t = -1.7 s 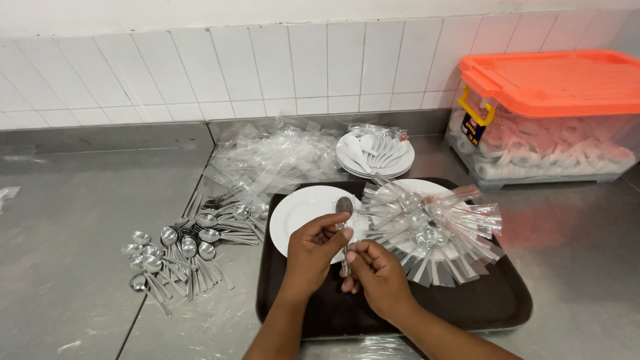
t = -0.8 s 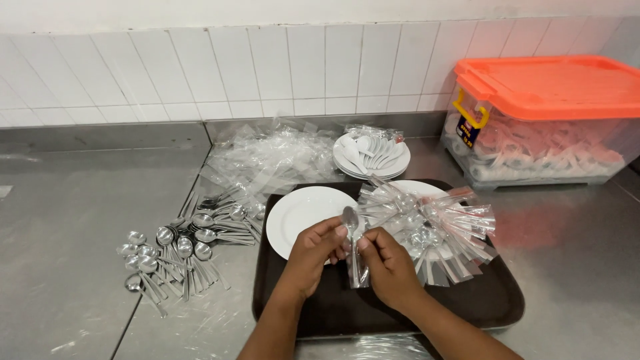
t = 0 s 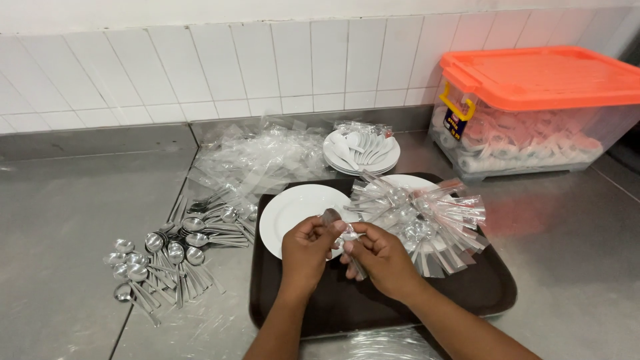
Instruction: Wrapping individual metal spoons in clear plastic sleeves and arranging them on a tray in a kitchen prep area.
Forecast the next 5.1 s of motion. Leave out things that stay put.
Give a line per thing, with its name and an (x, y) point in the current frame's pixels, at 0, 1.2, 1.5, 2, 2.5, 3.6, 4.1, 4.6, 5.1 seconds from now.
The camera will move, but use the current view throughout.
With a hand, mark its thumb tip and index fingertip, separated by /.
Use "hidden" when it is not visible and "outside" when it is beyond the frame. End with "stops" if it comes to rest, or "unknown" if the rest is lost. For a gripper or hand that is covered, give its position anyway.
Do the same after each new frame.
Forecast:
metal spoon in clear plastic sleeve: (344, 240) (417, 190) (420, 196) (422, 196) hidden hidden hidden hidden hidden
small metal spoon: hidden hidden hidden hidden hidden (170, 246) (280, 260) (310, 261) (328, 236)
left hand: (341, 224)/(334, 217) (353, 232)/(346, 229) (353, 232)/(346, 230) (353, 232)/(346, 230) (299, 214)/(299, 193) (175, 244)/(170, 255) (275, 247)/(271, 234) (255, 184)/(229, 206) (248, 195)/(245, 212)
right hand: (349, 243)/(345, 228) (420, 184)/(409, 183) (425, 189)/(415, 189) (424, 191)/(418, 189) (348, 232)/(338, 226) (287, 324)/(298, 320) (296, 319)/(282, 280) (301, 292)/(300, 291) (320, 268)/(314, 262)

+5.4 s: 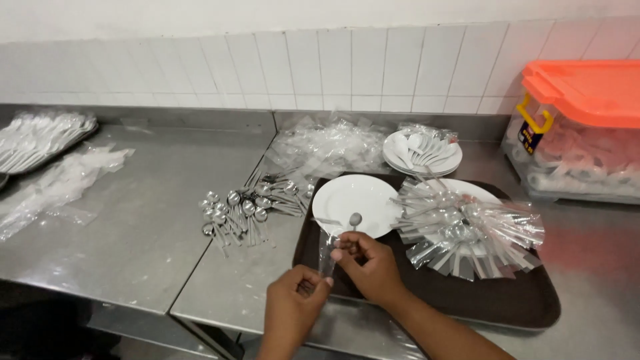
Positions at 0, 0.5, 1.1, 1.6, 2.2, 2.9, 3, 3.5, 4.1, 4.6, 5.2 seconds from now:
small metal spoon: (354, 232) (346, 236) (355, 228) (346, 243) (421, 183) (387, 212) (389, 211) (412, 204) (390, 217) (382, 225) (384, 229)
clear plastic sleeve: (327, 252) (334, 282) (331, 276) (334, 292) (344, 234) (358, 259) (355, 258) (355, 264) (364, 264) (361, 262) (365, 265)
left hand: (327, 281)/(323, 286) (325, 318)/(325, 320) (313, 311)/(314, 316) (324, 279)/(325, 261) (357, 217)/(350, 216) (357, 220)/(365, 220) (363, 226)/(365, 223) (374, 241)/(371, 238) (375, 245)/(377, 238) (376, 239)/(378, 237) (380, 249)/(380, 240)
right hand: (335, 253)/(339, 241) (344, 247)/(340, 256) (354, 238)/(349, 246) (346, 250)/(347, 269) (409, 203)/(418, 179) (382, 217)/(378, 214) (381, 218)/(379, 210) (410, 201)/(409, 207) (385, 217)/(393, 221) (381, 220)/(381, 224) (391, 215)/(399, 204)

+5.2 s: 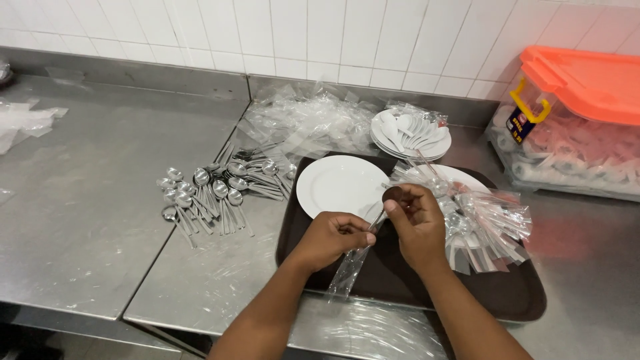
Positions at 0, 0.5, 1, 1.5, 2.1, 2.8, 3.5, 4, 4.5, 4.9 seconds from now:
small metal spoon: (380, 218) (377, 222) (374, 227) (354, 235) (333, 231) (330, 245) (329, 239) (337, 215) (343, 209) (342, 209)
clear plastic sleeve: (356, 255) (354, 255) (355, 253) (351, 247) (336, 247) (332, 248) (331, 241) (338, 218) (343, 214) (341, 212)
left hand: (374, 239)/(373, 229) (371, 237)/(371, 226) (372, 240)/(373, 224) (366, 221)/(361, 201) (340, 198)/(337, 189) (328, 192)/(328, 184) (317, 186)/(323, 181) (349, 207)/(352, 194) (352, 211)/(355, 198) (356, 219)/(357, 196)
right hand: (389, 202)/(397, 190) (397, 200)/(397, 193) (387, 201)/(392, 194) (383, 208)/(393, 184) (337, 237)/(331, 234) (333, 254)/(334, 237) (326, 264)/(329, 253) (333, 245)/(337, 241) (337, 239)/(339, 235) (339, 238)/(338, 233)

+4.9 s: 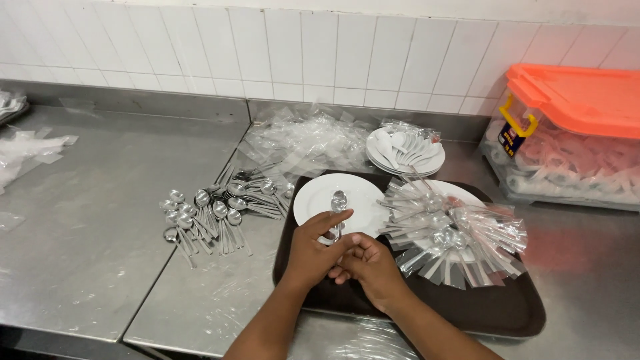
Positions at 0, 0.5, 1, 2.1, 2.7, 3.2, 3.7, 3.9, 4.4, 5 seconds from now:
small metal spoon: (339, 225) (340, 225) (346, 220) (349, 248) (349, 251) (351, 249) (348, 254) (350, 249) (341, 246) (343, 243)
clear plastic sleeve: (339, 228) (341, 232) (345, 230) (351, 255) (350, 258) (352, 256) (348, 258) (350, 250) (341, 248) (343, 245)
left hand: (353, 235)/(353, 213) (347, 227)/(350, 210) (344, 227)/(346, 230) (341, 231)/(339, 217) (332, 221)/(336, 220) (310, 215)/(320, 220) (344, 225)/(349, 224) (340, 224)/(347, 224) (315, 207)/(328, 216) (345, 225)/(345, 233)
right hand: (338, 255)/(337, 249) (335, 255)/(335, 247) (341, 247)/(341, 243) (356, 240)/(355, 256) (356, 242)/(360, 261) (357, 239)/(354, 252) (341, 244)/(345, 248) (340, 246)/(341, 259) (341, 250)/(334, 262) (340, 249)/(337, 255)

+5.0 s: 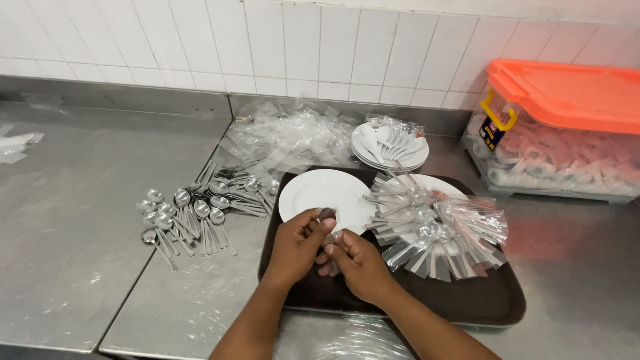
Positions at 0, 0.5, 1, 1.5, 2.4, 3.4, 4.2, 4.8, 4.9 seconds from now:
small metal spoon: (330, 240) (328, 229) (447, 172) (462, 186) (434, 192) (439, 199) hidden hidden hidden
clear plastic sleeve: (331, 242) (330, 236) (444, 157) (465, 186) (434, 190) (439, 197) hidden hidden hidden
left hand: (333, 222)/(332, 229) (329, 219)/(323, 236) (340, 225)/(331, 229) (343, 229)/(337, 236) (343, 228)/(334, 236) (338, 226)/(332, 236) (262, 207)/(250, 216) (220, 238)/(217, 246) (219, 238)/(217, 249)
right hand: (328, 246)/(325, 252) (330, 245)/(331, 250) (445, 179)/(448, 172) (481, 185)/(470, 187) (430, 179)/(425, 182) (447, 188)/(429, 189) (322, 272)/(318, 265) (308, 286)/(306, 282) (309, 286)/(308, 284)

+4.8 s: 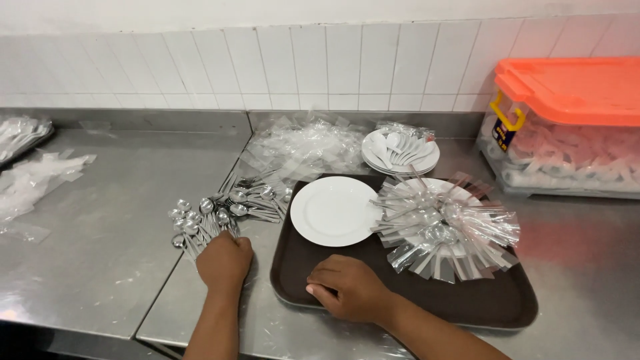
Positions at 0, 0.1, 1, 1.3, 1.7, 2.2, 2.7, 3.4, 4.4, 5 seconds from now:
small metal spoon: (229, 226) (227, 227) (334, 241) (340, 248) (325, 243) (345, 227) (368, 238) (372, 241) (374, 242) (357, 239)
clear plastic sleeve: hidden hidden hidden hidden hidden (311, 184) (353, 204) (352, 207) (352, 212) (341, 230)
left hand: (236, 243)/(234, 251) (234, 243)/(233, 254) (312, 260)/(306, 265) (297, 200)/(290, 212) (284, 176)/(274, 178) (305, 166)/(316, 170) (339, 211)/(349, 223) (346, 206)/(340, 223) (340, 201)/(349, 210) (329, 199)/(337, 198)
right hand: (309, 286)/(308, 283) (310, 286)/(310, 284) (318, 278)/(315, 237) (318, 262)/(323, 258) (308, 267)/(312, 255) (337, 254)/(330, 246) (346, 232)/(361, 231) (355, 227)/(359, 235) (357, 228)/(362, 237) (345, 248)/(355, 260)

